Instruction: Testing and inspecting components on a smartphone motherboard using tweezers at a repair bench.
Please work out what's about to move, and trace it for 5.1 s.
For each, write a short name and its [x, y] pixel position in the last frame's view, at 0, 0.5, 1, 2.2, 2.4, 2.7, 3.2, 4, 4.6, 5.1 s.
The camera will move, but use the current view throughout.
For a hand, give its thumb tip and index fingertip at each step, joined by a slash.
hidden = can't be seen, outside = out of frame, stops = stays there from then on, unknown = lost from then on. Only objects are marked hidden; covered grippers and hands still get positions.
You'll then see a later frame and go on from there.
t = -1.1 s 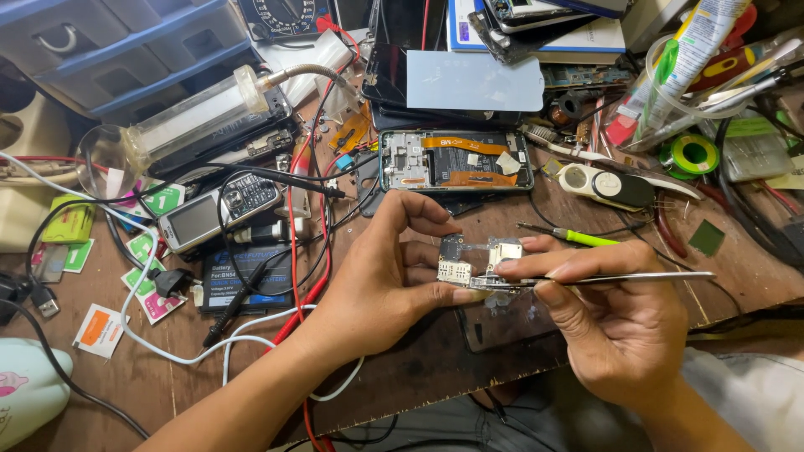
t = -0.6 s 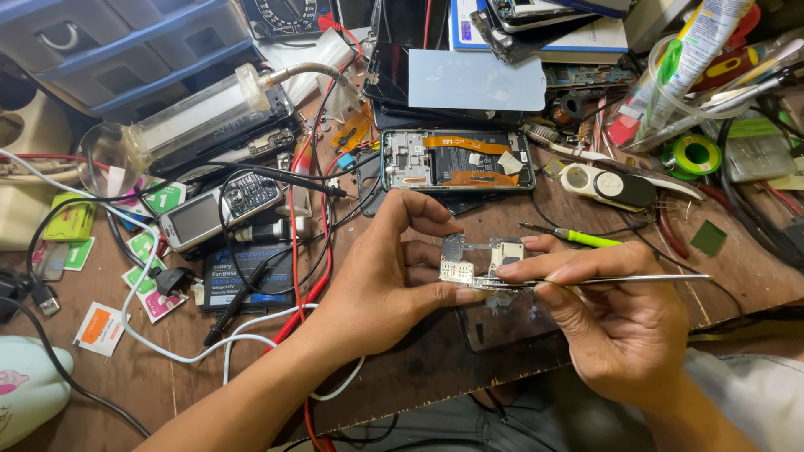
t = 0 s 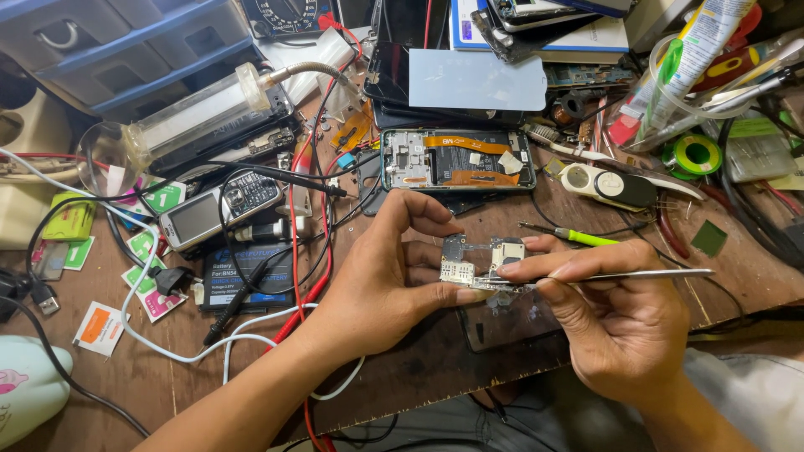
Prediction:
metal tweezers: [609, 276] [629, 277] [634, 278] [610, 290] [608, 288] [614, 286] [690, 259] [554, 251] [559, 250] [554, 254]
left hand: [478, 298]/[444, 224] [478, 299]/[445, 225] [476, 298]/[447, 225] [476, 294]/[444, 224] [474, 298]/[451, 234] [474, 301]/[463, 245] [479, 293]/[462, 244] [479, 294]/[460, 242] stops
right hand: [548, 283]/[569, 273] [557, 281]/[577, 274] [560, 281]/[587, 276] [545, 298]/[566, 286] [544, 297]/[567, 286] [547, 298]/[570, 284] [641, 273]/[632, 241] [495, 274]/[517, 231] [506, 269]/[517, 233] [493, 278]/[515, 233]

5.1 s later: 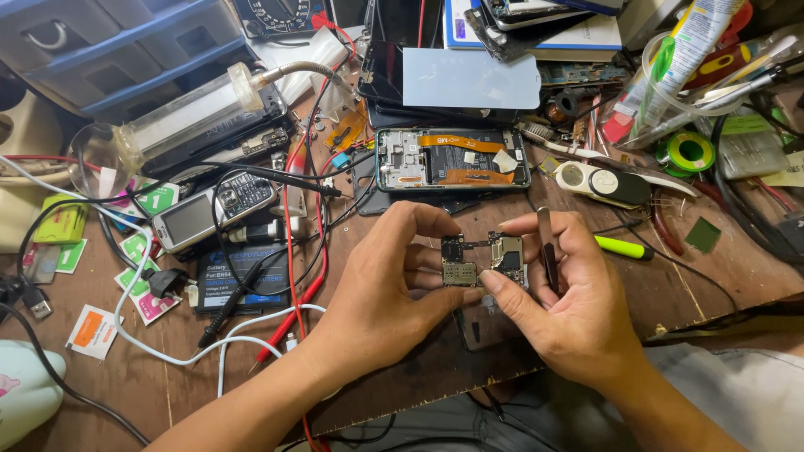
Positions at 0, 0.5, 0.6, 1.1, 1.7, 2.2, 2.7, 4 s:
smartphone motherboard: [482, 260] [474, 253] [472, 254] [468, 257] [472, 256] [483, 251] [470, 259] [454, 248]
metal tweezers: [548, 252] [606, 226] [588, 230] [543, 260] [536, 244] [547, 244] [525, 251] [588, 241]
left hand: [477, 295]/[450, 238] [476, 289]/[443, 233] [475, 291]/[442, 233] [465, 292]/[439, 232] [470, 297]/[446, 233] [474, 309]/[440, 225] [373, 208]/[373, 202] outside
right hand: [488, 276]/[509, 231] [541, 260]/[555, 211] [531, 268]/[545, 214] [487, 298]/[522, 223] [494, 288]/[515, 219] [504, 279]/[525, 213] [493, 283]/[500, 220] [553, 236]/[571, 197]

